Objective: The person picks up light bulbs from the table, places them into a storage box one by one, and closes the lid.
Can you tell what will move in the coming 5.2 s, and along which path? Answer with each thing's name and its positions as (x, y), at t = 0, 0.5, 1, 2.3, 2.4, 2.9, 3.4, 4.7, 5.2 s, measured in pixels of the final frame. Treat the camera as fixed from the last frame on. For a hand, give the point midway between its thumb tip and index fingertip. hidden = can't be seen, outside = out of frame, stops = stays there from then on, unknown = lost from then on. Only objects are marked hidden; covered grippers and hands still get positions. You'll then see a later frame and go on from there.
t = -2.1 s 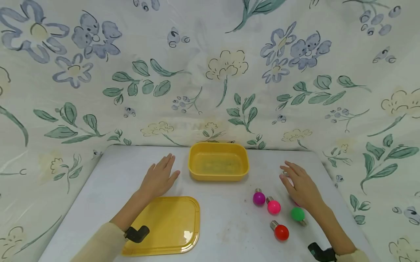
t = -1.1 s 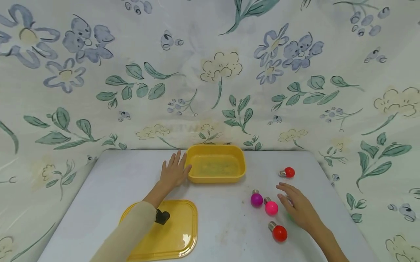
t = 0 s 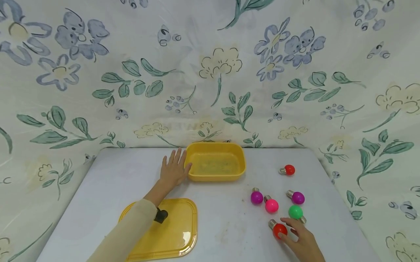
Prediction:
red light bulb: (279, 230) (279, 230) (279, 229) (273, 228) (272, 225) (263, 207) (249, 182) (212, 164) (206, 164)
right hand: (266, 225) (265, 228) (265, 228) (260, 225) (258, 223) (250, 205) (237, 181) (202, 162) (196, 163)

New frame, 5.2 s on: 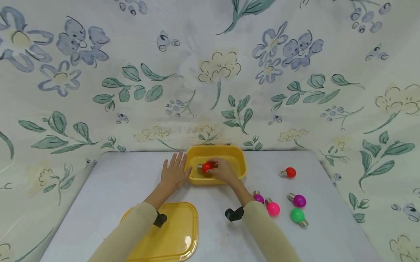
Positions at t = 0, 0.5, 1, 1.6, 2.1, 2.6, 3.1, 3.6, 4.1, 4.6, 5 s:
red light bulb: (206, 167) (203, 172) (203, 172) (202, 175) stops
right hand: (196, 166) (194, 170) (194, 169) (196, 165) (205, 162) (225, 170) (256, 188) (267, 203) (262, 205) stops

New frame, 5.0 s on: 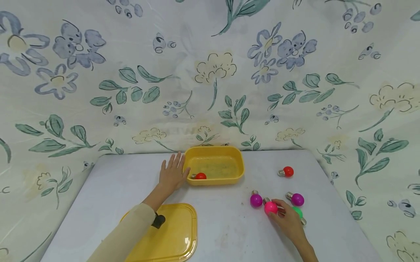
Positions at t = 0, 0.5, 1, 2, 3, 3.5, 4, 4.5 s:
pink light bulb: (270, 207) (273, 203) (271, 193) (240, 175) (217, 167) (215, 168) (213, 172) (213, 172)
right hand: (259, 206) (261, 201) (258, 192) (229, 176) (206, 167) (205, 168) (203, 171) (202, 172)

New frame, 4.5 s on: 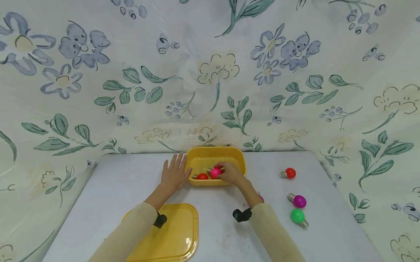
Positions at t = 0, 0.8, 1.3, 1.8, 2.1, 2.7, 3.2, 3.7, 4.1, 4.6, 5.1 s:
purple light bulb: (261, 199) (261, 199) (261, 199) (261, 199) (261, 199) (261, 199) (256, 200) (256, 199) (256, 198) (251, 186) (238, 176)
right hand: (204, 172) (204, 172) (209, 166) (225, 166) (233, 173) (245, 191) (245, 197) (245, 197) (244, 196) (239, 184) (228, 175)

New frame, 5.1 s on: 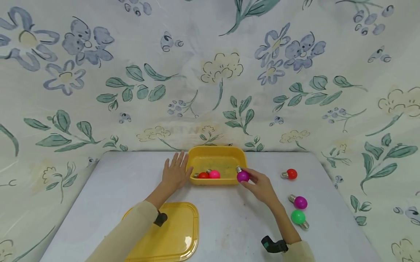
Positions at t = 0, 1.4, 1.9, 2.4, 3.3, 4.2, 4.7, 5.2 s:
purple light bulb: (242, 176) (226, 169) (225, 170) stops
right hand: (230, 175) (213, 168) (211, 169) (212, 170) (213, 168) (222, 166) (236, 173) (259, 186)

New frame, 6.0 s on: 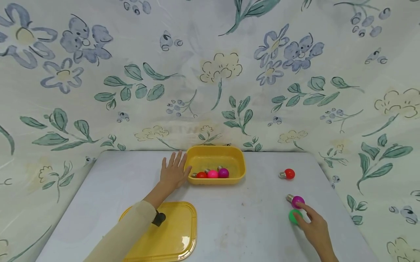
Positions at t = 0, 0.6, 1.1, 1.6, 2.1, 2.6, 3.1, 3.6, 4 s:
green light bulb: (295, 216) (296, 216) (297, 217) (293, 215) (285, 203) (270, 190) (249, 176) (237, 162) (233, 161)
right hand: (284, 207) (282, 212) (282, 213) (279, 211) (271, 199) (256, 188) (235, 174) (224, 160) (220, 158)

